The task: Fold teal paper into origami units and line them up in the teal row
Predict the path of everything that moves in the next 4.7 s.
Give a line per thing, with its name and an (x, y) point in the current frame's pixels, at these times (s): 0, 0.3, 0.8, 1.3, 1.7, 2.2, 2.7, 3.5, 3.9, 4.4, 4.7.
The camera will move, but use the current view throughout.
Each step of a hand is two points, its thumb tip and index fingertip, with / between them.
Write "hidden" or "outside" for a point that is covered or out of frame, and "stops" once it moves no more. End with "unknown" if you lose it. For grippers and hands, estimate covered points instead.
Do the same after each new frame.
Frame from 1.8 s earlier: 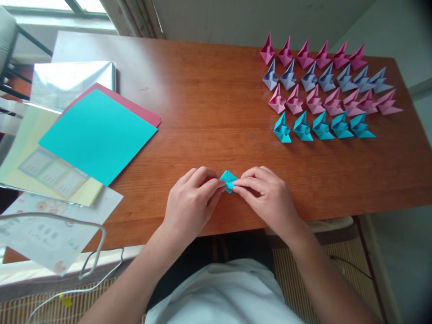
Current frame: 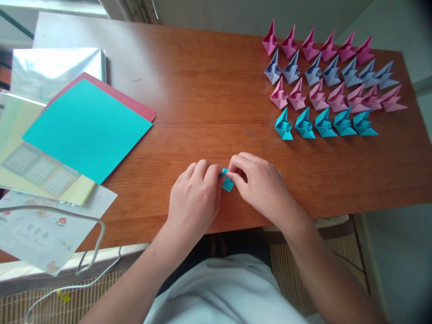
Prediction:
small folded teal paper: (227, 181) (227, 181) (226, 178) (228, 179) (234, 169) (234, 171) (234, 172) (230, 170) (231, 171) (236, 169) (233, 169)
left hand: (222, 176)/(219, 179) (222, 177)/(218, 178) (222, 179)/(220, 177) (231, 184)/(225, 175) (239, 173)/(231, 175) (238, 176)/(231, 178) (239, 176)/(234, 178) (231, 177)/(228, 183) (238, 179)/(224, 186) (237, 177)/(230, 184) (232, 175)/(229, 183)
right hand: (231, 172)/(234, 179) (229, 174)/(238, 177) (233, 177)/(234, 182) (230, 181)/(232, 167) (240, 168)/(238, 171) (240, 169)/(240, 176) (240, 167)/(237, 174) (242, 164)/(230, 170) (231, 173)/(231, 177) (242, 163)/(239, 170) (238, 165)/(237, 170)

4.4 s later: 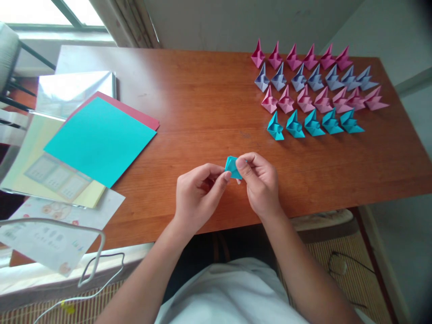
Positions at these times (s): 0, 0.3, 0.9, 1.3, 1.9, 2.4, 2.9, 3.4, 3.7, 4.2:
small folded teal paper: (233, 167) (230, 167) (226, 171) (228, 178) (230, 165) (232, 169) (235, 174) (235, 172) (231, 171) (225, 163)
left hand: (234, 174)/(228, 181) (229, 173)/(227, 180) (233, 174)/(224, 180) (231, 175)/(221, 188) (237, 179)/(227, 177) (238, 183)/(229, 182) (241, 186)/(231, 189) (239, 182)/(228, 188) (236, 176)/(228, 184) (227, 170)/(222, 175)
right hand: (237, 161)/(236, 168) (234, 163)/(234, 169) (229, 167)/(228, 173) (230, 171)/(232, 183) (230, 169)/(230, 171) (231, 171)/(231, 174) (234, 171)/(236, 181) (232, 169)/(233, 178) (234, 165)/(230, 174) (229, 170)/(230, 180)

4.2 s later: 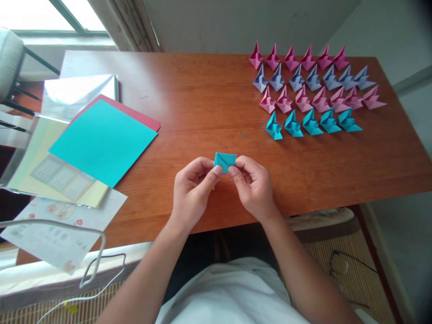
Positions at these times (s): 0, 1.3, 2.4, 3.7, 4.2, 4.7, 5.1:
small folded teal paper: (225, 162) (225, 176) (220, 167) (218, 165) (219, 162) (223, 169) (221, 171)
left hand: (226, 168)/(222, 174) (229, 171)/(224, 165) (222, 171)/(217, 158) (225, 168)/(213, 161) (227, 169)/(219, 161) (222, 164)/(220, 165) (219, 165)/(216, 168)
right hand: (228, 169)/(229, 179) (232, 182)/(223, 182) (218, 176)/(221, 167) (224, 170)/(227, 167) (219, 170)/(223, 170) (233, 167)/(227, 170) (229, 172)/(224, 167)

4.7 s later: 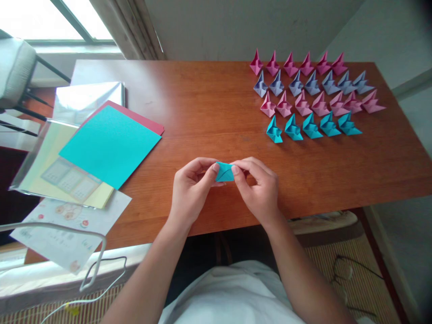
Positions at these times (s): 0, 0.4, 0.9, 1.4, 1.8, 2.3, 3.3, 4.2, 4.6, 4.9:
small folded teal paper: (225, 172) (223, 174) (218, 173) (224, 169) (228, 181) (223, 179) stops
left hand: (223, 166)/(221, 167) (221, 168)/(218, 170) (218, 165)/(215, 169) (225, 170)/(221, 163) (228, 175)/(230, 169) (220, 189)/(224, 184) (217, 185)/(219, 186) (215, 177)/(216, 178) (216, 176)/(216, 177) (218, 177)/(220, 173)
right hand: (234, 169)/(229, 173) (231, 174)/(226, 170) (226, 175)/(218, 173) (228, 174)/(226, 164) (234, 176)/(231, 174) (231, 174)/(231, 180) (229, 186)/(226, 189) (229, 177)/(229, 181) stops

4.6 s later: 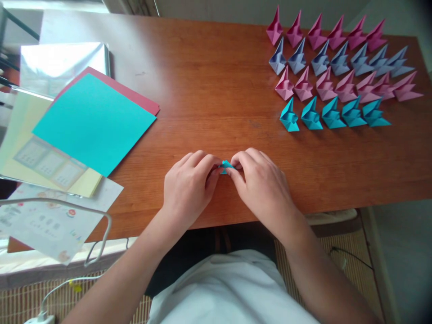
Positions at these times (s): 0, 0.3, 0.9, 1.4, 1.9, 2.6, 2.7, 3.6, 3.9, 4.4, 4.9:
small folded teal paper: (226, 167) (226, 168) (226, 171) (227, 154) (229, 155) (230, 160) (230, 160) (233, 165) (231, 163) (232, 163) (230, 160)
left hand: (219, 167)/(218, 167) (221, 168)/(223, 163) (220, 172)/(225, 170) (235, 160)/(228, 153) (245, 170)/(236, 170) (246, 176)/(235, 184) (247, 177)/(234, 185) (238, 170)/(231, 182) (238, 169)/(231, 183) (234, 165)/(233, 179) (234, 165)/(229, 181)
right hand: (230, 170)/(232, 170) (232, 170)/(232, 172) (232, 172)/(227, 173) (241, 155)/(235, 154) (239, 160)/(232, 160) (231, 161)/(231, 163) (232, 161)/(232, 164) (234, 152)/(231, 162) (231, 155)/(232, 171) (235, 152)/(235, 170) (230, 160)/(240, 183)

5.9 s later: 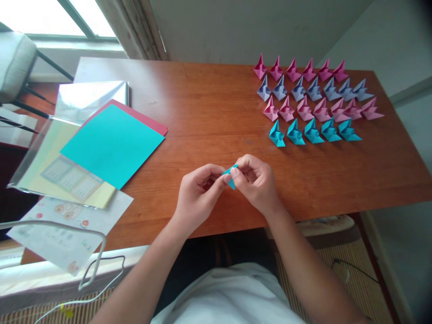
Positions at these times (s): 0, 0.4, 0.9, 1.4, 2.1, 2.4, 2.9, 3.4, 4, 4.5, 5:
small folded teal paper: (231, 177) (228, 171) (229, 169) (224, 166) (224, 166) (225, 167) (223, 163) (223, 167) (223, 170) stops
left hand: (234, 177)/(228, 182) (234, 177)/(228, 190) (234, 176)/(227, 184) (229, 171)/(222, 174) (225, 173)/(222, 166) (224, 173)/(222, 168) (216, 168)/(222, 166) (216, 169)/(224, 167) (218, 170)/(222, 171) stops
right hand: (229, 170)/(235, 179) (234, 172)/(236, 182) (230, 172)/(229, 179) (228, 169)/(231, 174) (230, 169)/(229, 169) (230, 170)/(228, 168) (234, 166)/(227, 163) (230, 167)/(223, 168) (227, 169)/(222, 172) stops

